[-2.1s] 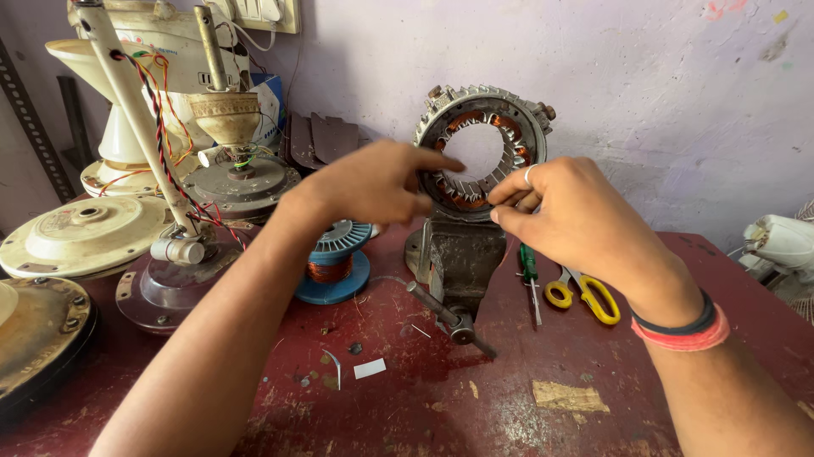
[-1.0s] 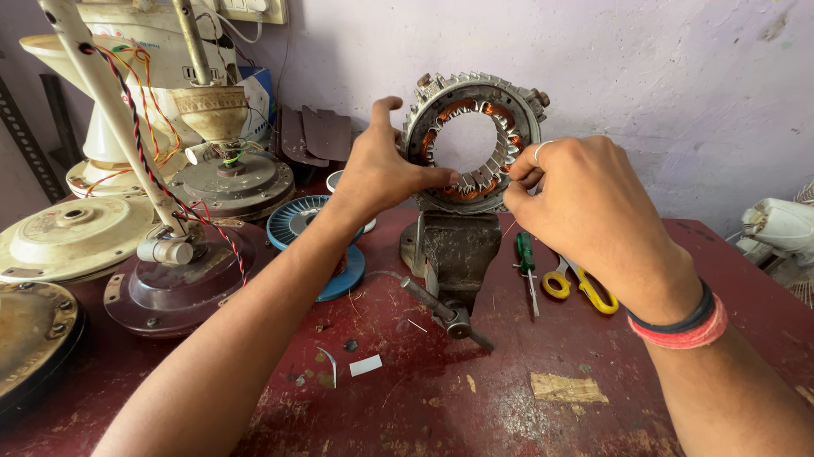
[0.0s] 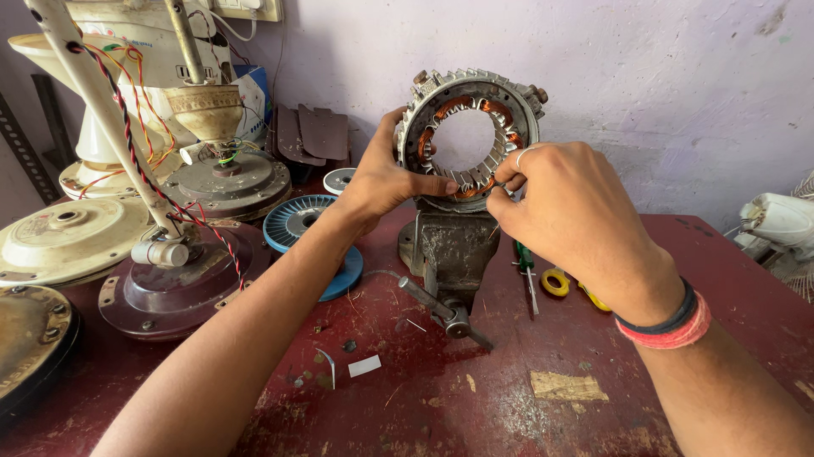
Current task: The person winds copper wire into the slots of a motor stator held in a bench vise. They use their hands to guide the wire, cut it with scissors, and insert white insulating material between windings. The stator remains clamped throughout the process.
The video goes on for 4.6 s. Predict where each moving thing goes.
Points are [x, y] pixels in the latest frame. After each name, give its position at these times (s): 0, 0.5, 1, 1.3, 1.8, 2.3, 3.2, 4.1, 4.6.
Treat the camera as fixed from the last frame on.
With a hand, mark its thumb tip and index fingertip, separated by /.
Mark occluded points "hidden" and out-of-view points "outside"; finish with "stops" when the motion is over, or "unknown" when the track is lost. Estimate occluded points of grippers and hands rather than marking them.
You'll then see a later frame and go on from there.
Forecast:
thin copper winding wire: [488, 190] [483, 193] [474, 192] [476, 191] [457, 194] [462, 184] [462, 181] [485, 167] [488, 165]
left hand: [456, 192]/[417, 108] [452, 193]/[428, 112] [452, 194]/[428, 107] [446, 193]/[437, 122] [442, 196]/[442, 136] [443, 197]/[440, 130] [367, 106]/[448, 154] [471, 188]/[410, 108] [463, 190]/[406, 107]
right hand: [499, 190]/[500, 179] [486, 196]/[491, 180] [475, 202]/[481, 179] [479, 199]/[485, 177] [458, 201]/[466, 188] [469, 186]/[474, 183] [466, 183]/[473, 179] [489, 165]/[498, 154] [493, 162]/[502, 158]

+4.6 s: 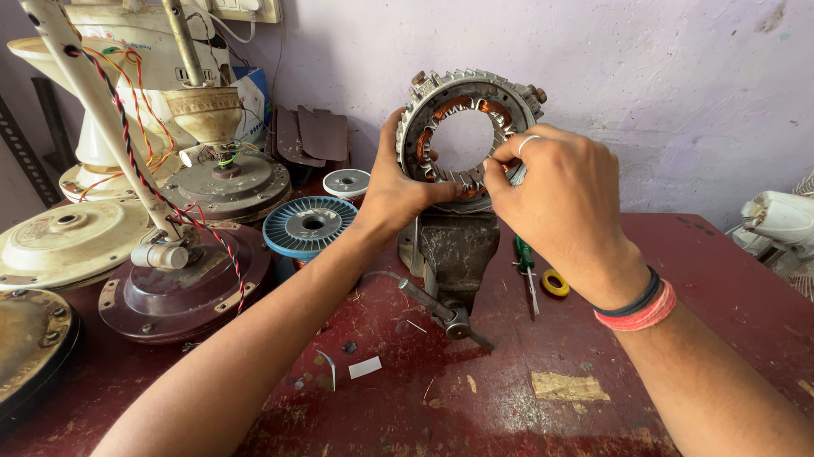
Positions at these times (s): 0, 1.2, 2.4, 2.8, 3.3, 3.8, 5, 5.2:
thin copper winding wire: [486, 165] [475, 173] [462, 182] [468, 187] [472, 178] [476, 180] [486, 208] [494, 199]
left hand: [461, 191]/[404, 108] [450, 199]/[425, 112] [448, 193]/[427, 115] [446, 194]/[434, 133] [445, 193]/[434, 134] [446, 195]/[433, 142] [446, 190]/[439, 158] [446, 190]/[439, 153]
right hand: [491, 162]/[500, 158] [482, 166]/[478, 139] [470, 183]/[473, 153] [472, 191]/[467, 157] [479, 176]/[463, 163] [483, 179]/[474, 162] [498, 209]/[490, 199] [503, 198]/[494, 189]

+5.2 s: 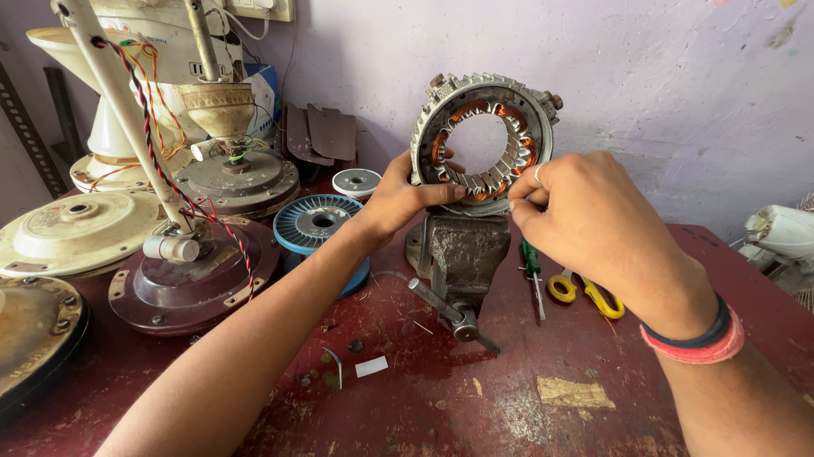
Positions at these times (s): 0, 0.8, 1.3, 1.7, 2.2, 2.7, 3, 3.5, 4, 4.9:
thin copper winding wire: [509, 203] [506, 242] [493, 196] [478, 192] [472, 199] [479, 202] [474, 255] [471, 256] [474, 256] [476, 315]
right hand: [518, 202]/[509, 193] [523, 244]/[519, 248] [503, 192]/[533, 209] [487, 163]/[526, 128] [481, 197]/[495, 148] [493, 206]/[504, 190] [492, 324]/[493, 290] [485, 319]/[464, 302] [480, 316]/[468, 305] [443, 432]/[457, 412]

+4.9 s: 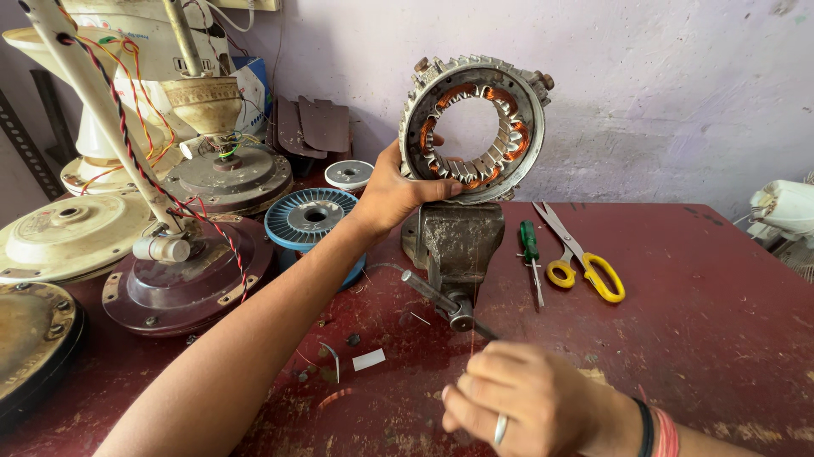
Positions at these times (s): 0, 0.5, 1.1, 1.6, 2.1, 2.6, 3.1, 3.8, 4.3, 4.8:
thin copper winding wire: [473, 305] [460, 247] [464, 246] [467, 251] [457, 265] [452, 268] [453, 269] [453, 272] [449, 266] [464, 260]
left hand: [457, 189]/[441, 144] [459, 187]/[445, 136] [458, 186]/[441, 136] [461, 191]/[441, 137] [401, 222]/[388, 141] [356, 364]/[392, 323] [354, 375]/[386, 357] [383, 346]/[389, 343] [401, 316]/[398, 315] [402, 158]/[389, 155]
right hand: [443, 425]/[456, 403] [535, 207]/[595, 165] [477, 188]/[485, 148] [549, 171]/[546, 143] [560, 254]/[565, 248] [519, 296]/[520, 292] [519, 300]/[519, 293] [542, 274]/[541, 265] [493, 285]/[483, 261] [487, 288]/[495, 246]

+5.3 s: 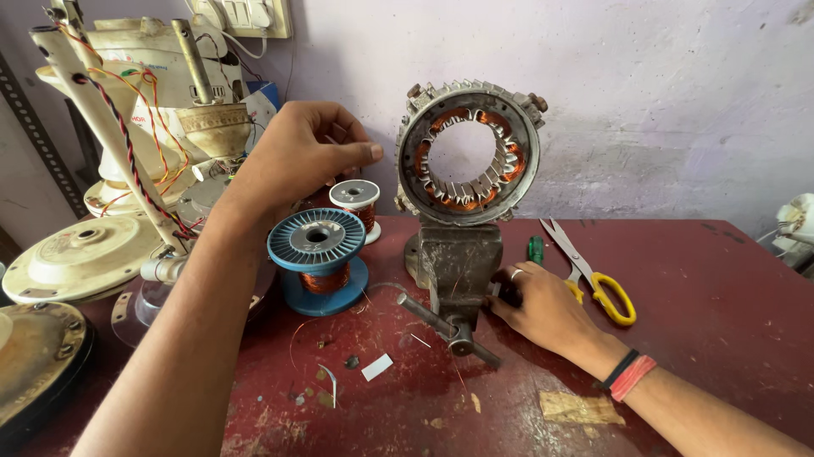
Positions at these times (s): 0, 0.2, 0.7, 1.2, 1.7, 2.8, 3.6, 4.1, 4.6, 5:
thin copper winding wire: [455, 279] [459, 282] [456, 284] [464, 285] [466, 282] [465, 177] [459, 205] [470, 190] [472, 226] [462, 220]
left hand: [377, 152]/[362, 149] [394, 189]/[364, 148] [451, 214]/[420, 143] [419, 239]/[455, 179] [414, 261]/[474, 220] [397, 232]/[450, 172] [417, 237]/[447, 185] [434, 206]/[444, 191] [459, 213]/[442, 186] [444, 215]/[442, 187]
right hand: [494, 302]/[499, 283] [501, 310]/[497, 289] [516, 287]/[515, 273] [453, 329]/[446, 315] [466, 352]/[454, 344] [474, 176]/[469, 162] [461, 228]/[469, 208] [482, 188]/[478, 184] [483, 234]/[505, 234] [475, 228]/[487, 215]

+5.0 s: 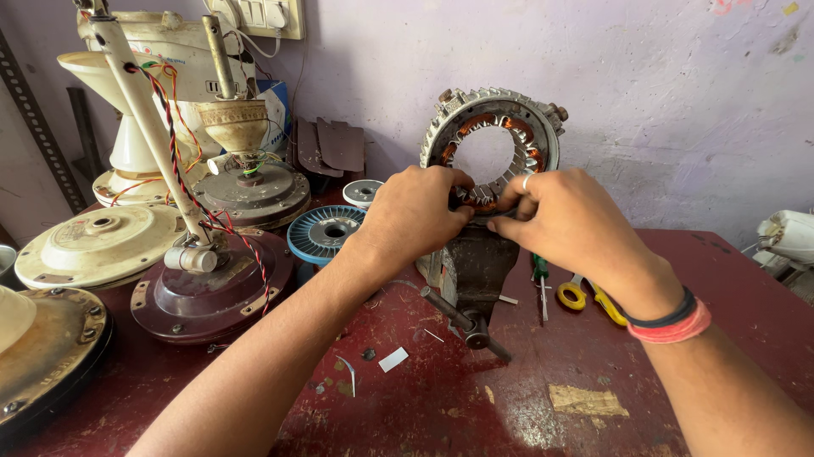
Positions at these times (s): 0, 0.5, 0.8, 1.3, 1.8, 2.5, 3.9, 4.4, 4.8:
thin copper winding wire: [485, 218] [477, 197] [482, 193] [481, 192] [476, 187] [479, 199] [496, 222] [495, 241] [490, 262]
left hand: [468, 212]/[465, 187] [463, 219]/[470, 182] [417, 177]/[412, 152] [394, 125]/[454, 155] [410, 130]/[467, 160] [399, 126]/[462, 160] [412, 144]/[460, 172] [412, 145]/[459, 174] [409, 144]/[455, 178]
right hand: [497, 226]/[508, 214] [486, 202]/[487, 195] [486, 195]/[490, 197] [487, 193]/[482, 202] [482, 189]/[474, 194] [483, 201]/[483, 204] [494, 217]/[507, 215] [492, 240]/[504, 244] [492, 264]/[503, 271]

